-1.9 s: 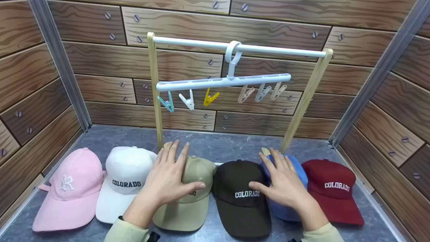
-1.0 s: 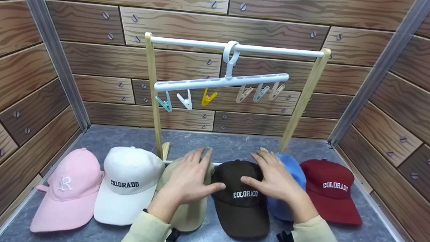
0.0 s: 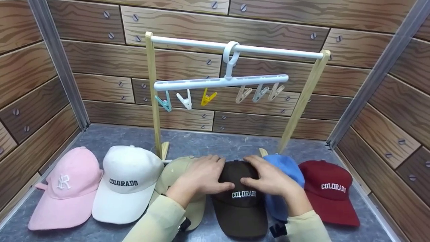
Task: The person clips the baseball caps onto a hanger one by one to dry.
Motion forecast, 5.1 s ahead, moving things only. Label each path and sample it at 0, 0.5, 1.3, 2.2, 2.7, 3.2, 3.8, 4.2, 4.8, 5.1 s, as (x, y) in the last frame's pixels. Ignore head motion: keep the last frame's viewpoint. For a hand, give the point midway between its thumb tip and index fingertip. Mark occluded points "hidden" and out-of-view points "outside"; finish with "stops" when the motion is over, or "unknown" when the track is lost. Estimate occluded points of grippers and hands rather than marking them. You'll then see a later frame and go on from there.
left hand: (235, 173) (237, 177) (236, 178) (236, 178) (240, 173) (243, 172) stops
right hand: (247, 169) (246, 171) (245, 172) (245, 172) (246, 173) (248, 174) (251, 173) (254, 171) (255, 176) (256, 176)

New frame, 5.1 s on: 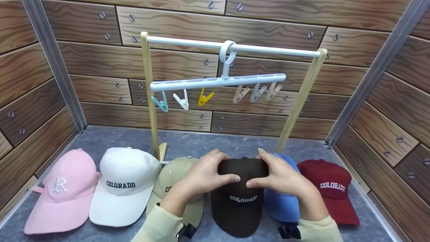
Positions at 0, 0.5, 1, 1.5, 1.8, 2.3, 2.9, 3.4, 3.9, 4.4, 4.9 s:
dark brown Colorado cap: (238, 196) (238, 191) (237, 184) (237, 178) (236, 175) (237, 174) (239, 168) (241, 161) (242, 152) (244, 145) (244, 140)
left hand: (242, 171) (242, 169) (240, 166) (239, 162) (237, 160) (238, 156) (242, 150) (244, 142) (245, 133) (246, 126) (247, 118)
right hand: (255, 176) (258, 172) (258, 169) (257, 165) (256, 163) (256, 161) (260, 155) (262, 147) (263, 137) (263, 131) (263, 124)

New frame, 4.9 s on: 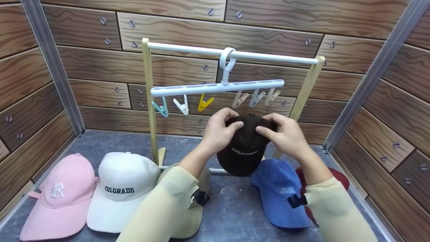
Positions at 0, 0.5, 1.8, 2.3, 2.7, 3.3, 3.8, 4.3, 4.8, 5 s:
dark brown Colorado cap: (243, 145) (243, 141) (242, 135) (242, 136) (241, 137) (241, 139) (242, 140) (242, 141) (244, 144) (243, 147)
left hand: (246, 124) (248, 118) (250, 111) (249, 112) (248, 114) (249, 115) (250, 116) (251, 116) (252, 121) (250, 123)
right hand: (262, 129) (265, 123) (266, 114) (272, 107) (277, 104) (274, 98) (273, 99) (273, 99) (274, 105) (275, 107)

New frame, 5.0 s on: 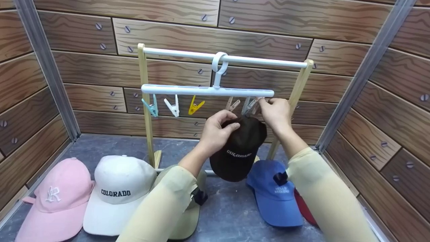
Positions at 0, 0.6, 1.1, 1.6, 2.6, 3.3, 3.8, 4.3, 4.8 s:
dark brown Colorado cap: (237, 148) (234, 154) (234, 159) (234, 162) (232, 161) (232, 159) (231, 157) (228, 155) (227, 155)
pale blue hanger with clips: (211, 91) (206, 91) (205, 90) (207, 90) (211, 90) (211, 90) (200, 90) stops
left hand: (244, 125) (237, 131) (234, 134) (234, 136) (231, 135) (231, 133) (231, 133) (228, 135) (225, 135)
right hand: (267, 109) (255, 114) (249, 118) (247, 119) (250, 122) (250, 124) (246, 123) (244, 128) (245, 132)

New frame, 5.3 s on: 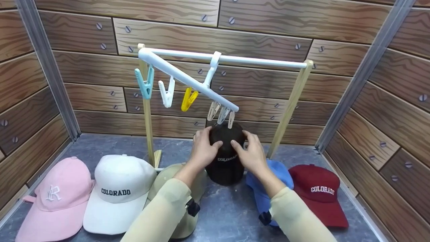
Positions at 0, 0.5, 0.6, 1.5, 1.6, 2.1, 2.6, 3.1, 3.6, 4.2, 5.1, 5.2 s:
left hand: (223, 136) (223, 144) (224, 145) (229, 158) (230, 159) (231, 164) (234, 166) (244, 174) (253, 179) (263, 179) (267, 179) (267, 179)
right hand: (244, 139) (245, 143) (246, 144) (247, 156) (247, 157) (248, 160) (251, 158) (263, 158) (271, 161) (275, 162) (279, 163) (279, 163)

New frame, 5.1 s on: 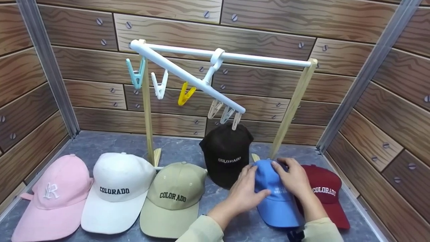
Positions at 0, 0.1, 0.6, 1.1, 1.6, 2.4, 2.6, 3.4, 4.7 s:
blue baseball cap: (276, 193) (276, 193) (275, 193) (274, 194) (272, 195) (270, 197) (269, 197) (264, 199) (253, 199)
left hand: (268, 179) (268, 179) (266, 180) (264, 179) (263, 179) (259, 174) (258, 174) (255, 175) (248, 173)
right hand: (280, 163) (280, 163) (280, 163) (278, 165) (279, 167) (279, 169) (278, 169) (275, 168) (273, 168)

